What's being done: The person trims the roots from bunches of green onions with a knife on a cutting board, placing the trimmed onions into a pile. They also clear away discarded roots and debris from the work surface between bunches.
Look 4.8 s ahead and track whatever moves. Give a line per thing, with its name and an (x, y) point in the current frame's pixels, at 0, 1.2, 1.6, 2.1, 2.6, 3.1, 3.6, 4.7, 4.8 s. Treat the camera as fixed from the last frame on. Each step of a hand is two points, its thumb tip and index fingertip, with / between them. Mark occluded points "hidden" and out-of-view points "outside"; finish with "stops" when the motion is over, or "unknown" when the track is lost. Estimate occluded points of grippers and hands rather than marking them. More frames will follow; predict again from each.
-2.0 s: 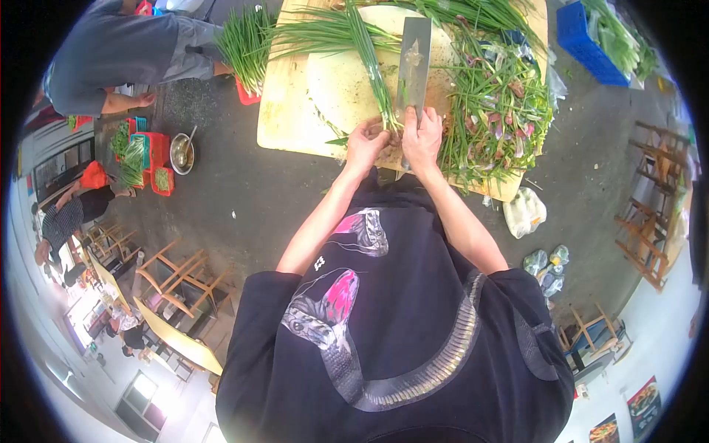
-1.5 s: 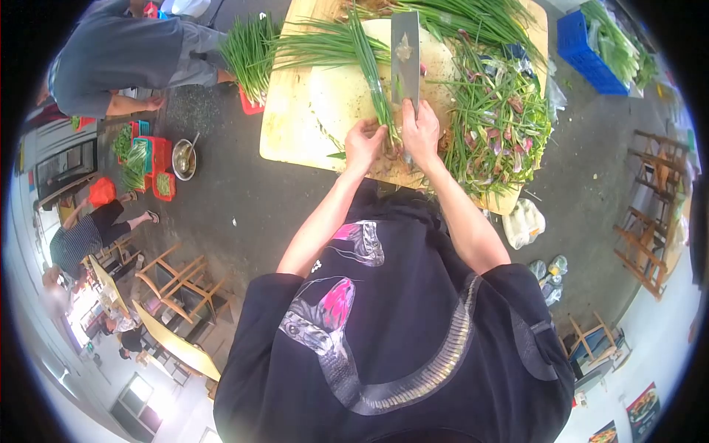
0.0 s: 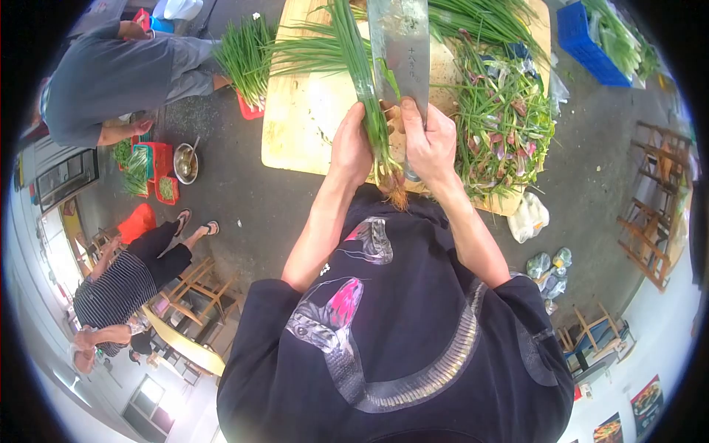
steel cleaver: (401, 58) (406, 67) (404, 64) (424, 54) (419, 65) (420, 65) (423, 51) (562, 153) (561, 158)
bunch of green onions: (363, 89) (375, 97) (383, 99) (386, 94) (380, 92) (377, 92) (391, 95) (449, 98) (435, 90)
clear plastic band: hidden (377, 95) (382, 102) (387, 102) (385, 109) (384, 113) (393, 111) hidden hidden
left hand: (355, 101)/(380, 102) (368, 112)/(395, 118) (379, 119)/(401, 117) (377, 123)/(406, 119) (383, 121)/(405, 123) (385, 123)/(400, 118) (390, 126)/(404, 116) (465, 114)/(460, 112) (454, 111)/(451, 109)
right hand: (402, 102)/(401, 116) (406, 110)/(405, 124) (404, 108)/(405, 120) (424, 92)/(421, 109) (421, 110)/(416, 129) (420, 109)/(414, 127) (422, 91)/(419, 105) (538, 188)/(521, 203) (540, 189)/(521, 204)

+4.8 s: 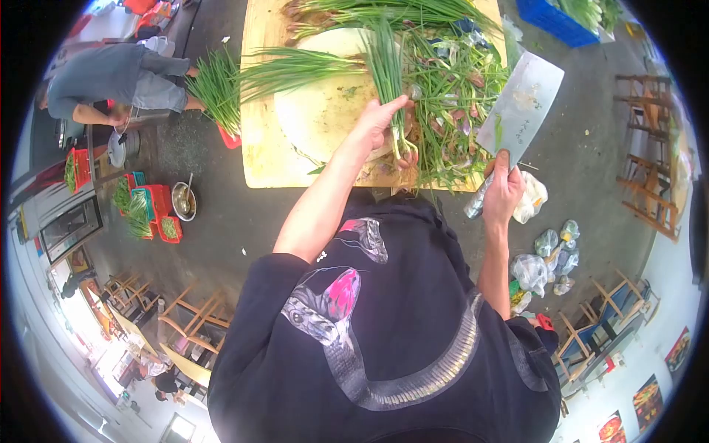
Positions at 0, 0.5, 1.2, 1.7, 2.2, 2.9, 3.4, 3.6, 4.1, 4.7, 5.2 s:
steel cleaver: (520, 113) (481, 109) (443, 132) (453, 162) (452, 150) (429, 146) (417, 151) (420, 154) (428, 153) (429, 148) (427, 145)
bunch of green onions: (388, 84) (310, 88) (304, 95) (303, 98) (302, 102) (300, 110) (303, 112) (305, 113) (300, 109) (302, 98) (300, 101)
clear plastic band: hidden hidden (352, 112) (423, 82) (423, 89) stops
left hand: (407, 99)/(406, 98) (334, 99)/(336, 89) (355, 119)/(355, 120) (412, 87)/(407, 79) (354, 113)/(355, 104) (349, 116)/(353, 108) (375, 116)/(366, 105) (377, 107)/(366, 101) (379, 103)/(371, 102) (372, 123)/(365, 115) (362, 129)/(365, 111)
right hand: (505, 151)/(491, 171) (479, 159)/(473, 179) (448, 187)/(450, 188) (440, 212)/(441, 227) (451, 201)/(453, 202) (436, 193)/(438, 195) (427, 194)/(431, 194) (428, 198)/(432, 199) (434, 200)/(438, 200) (439, 196)/(441, 194) (437, 192)/(440, 194)

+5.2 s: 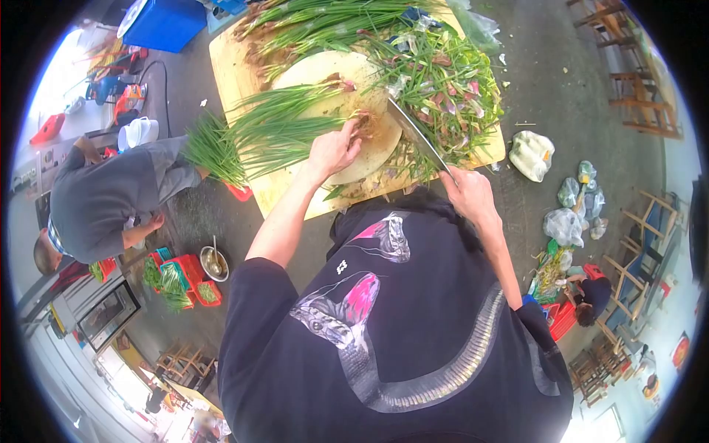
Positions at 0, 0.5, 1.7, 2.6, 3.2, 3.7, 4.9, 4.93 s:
steel cleaver: (420, 135) (391, 141) (398, 137) (396, 156) (410, 154) (405, 151) (366, 171) (366, 170)
bunch of green onions: (292, 135) (282, 130) (305, 129) stops
single green onion: hidden hidden (293, 161) (305, 195) (311, 170) (323, 194) (325, 233) (325, 232)
left hand: (357, 142)/(354, 125) (341, 141)/(345, 135) (353, 167)/(350, 163) (354, 158)/(349, 150) (350, 148)/(348, 141) (353, 168)/(351, 160) (351, 167)/(347, 169) (351, 167)/(347, 169)
right hand: (444, 175)/(448, 176) (424, 164)/(435, 168) (431, 168)/(434, 166) (430, 184)/(433, 181) (440, 189)/(443, 187) (437, 184)/(440, 183) (404, 193)/(404, 185) (404, 193)/(404, 185)

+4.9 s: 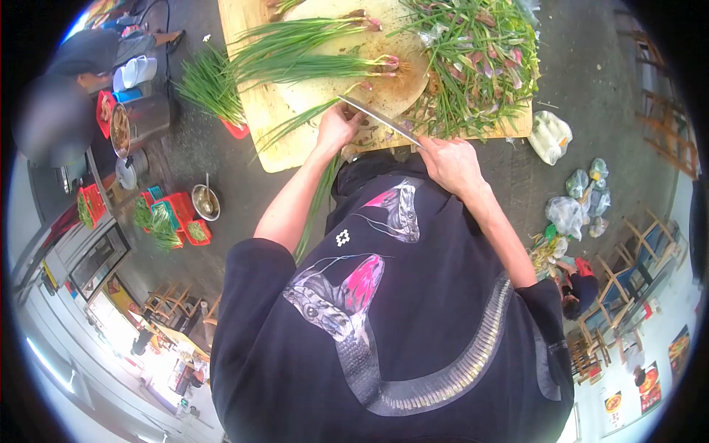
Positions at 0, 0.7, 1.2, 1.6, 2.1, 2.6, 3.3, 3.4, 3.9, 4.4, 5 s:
steel cleaver: (382, 120) (387, 116) (394, 121) (466, 112) (467, 125) (464, 125) (411, 110) (406, 109) (388, 109) (382, 111) (381, 115)
single green onion: (326, 182) (334, 139) (337, 139) (333, 133) (284, 30) hidden hidden hidden hidden hidden hidden
single green onion: (310, 113) (310, 113) (310, 113) (310, 113) (310, 113) (301, 117) (336, 155) stops
left hand: (364, 113)/(358, 115) (364, 114)/(356, 117) (365, 118)/(360, 115) (361, 122)/(363, 114) (353, 16)/(358, 7) (354, 86)/(352, 73) (369, 101)/(368, 92) (364, 101)/(362, 94) (366, 101)/(355, 111) (365, 104)/(354, 106) (365, 103)/(357, 106)
right hand: (422, 152)/(423, 142) (423, 146)/(430, 145) (431, 153)/(437, 154) (480, 159)/(482, 155) (476, 174)/(477, 172) (472, 175)/(474, 171) (440, 153)/(446, 157) (436, 152)/(442, 156) (422, 148)/(428, 150) stops

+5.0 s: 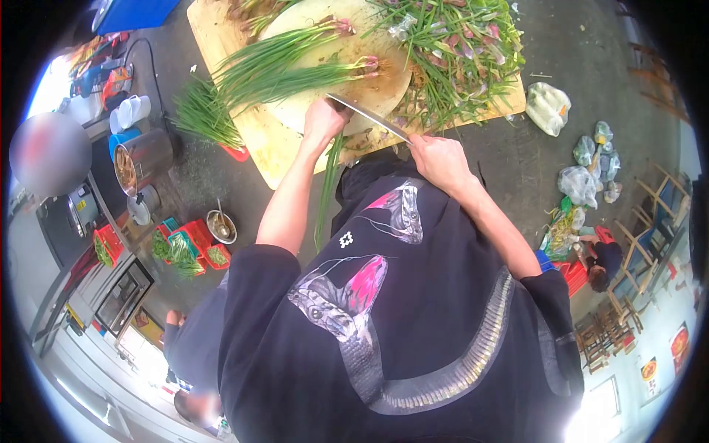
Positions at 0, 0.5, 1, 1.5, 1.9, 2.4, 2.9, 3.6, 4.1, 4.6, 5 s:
steel cleaver: (370, 116) (376, 111) (378, 111) (442, 95) (454, 99) (432, 93) (411, 87) (406, 94) (392, 101) (388, 107) (388, 106)
single green onion: (332, 162) (328, 162) (321, 163) (263, 80) hidden hidden hidden hidden hidden hidden hidden
single green onion: hidden hidden hidden hidden hidden (295, 108) (308, 117) (300, 116) (299, 133) (305, 135) (305, 135)
left hand: (353, 108)/(346, 111) (354, 105)/(344, 110) (352, 110)/(345, 110) (327, 56)/(330, 48) (357, 62)/(358, 51) (345, 83)/(345, 76) (342, 97)/(341, 97) (354, 102)/(362, 92) (361, 103)/(362, 96) (366, 100)/(367, 91) (367, 99)/(366, 92)
right hand: (414, 147)/(419, 147) (412, 144)/(421, 145) (414, 143)/(425, 146) (464, 138)/(470, 144) (468, 146)/(469, 148) (455, 139)/(459, 144) (433, 125)/(435, 129) (436, 136)/(441, 139) (426, 137)/(432, 136) (425, 141)/(432, 142) (425, 141)/(433, 142)

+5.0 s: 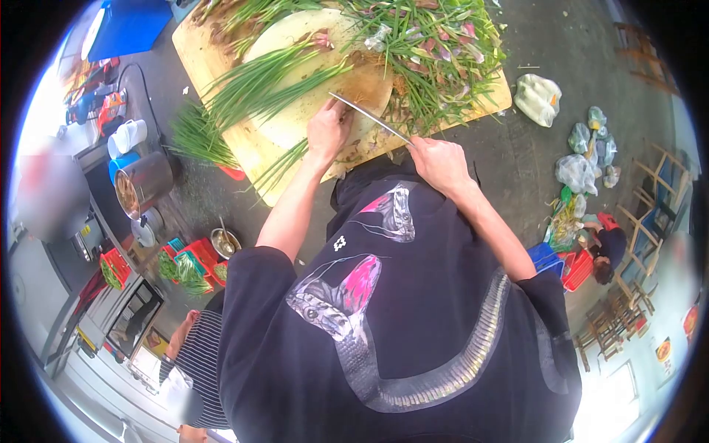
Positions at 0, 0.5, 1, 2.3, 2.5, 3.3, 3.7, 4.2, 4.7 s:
steel cleaver: (371, 117) (368, 113) (415, 98) (389, 104) (391, 105) (396, 107) (395, 104) (394, 97) (405, 101)
bunch of green onions: (299, 89) (299, 89) (299, 89) (275, 114) stops
single green onion: (295, 153) (292, 150) (267, 117) hidden hidden hidden hidden hidden hidden
left hand: (351, 112)/(349, 105) (349, 111)/(348, 110) (325, 96)/(327, 88) (344, 83)/(342, 73) (347, 81)/(346, 70) (349, 73)/(348, 69) (339, 79)/(334, 76) (344, 95)/(338, 92) (346, 99)/(342, 93)
right hand: (410, 149)/(419, 149) (406, 144)/(415, 146) (436, 136)/(443, 141) (418, 140)/(427, 147) (420, 139)/(429, 149) (420, 134)/(428, 152) (417, 134)/(425, 151) (418, 128)/(424, 146) (434, 140)/(444, 150)

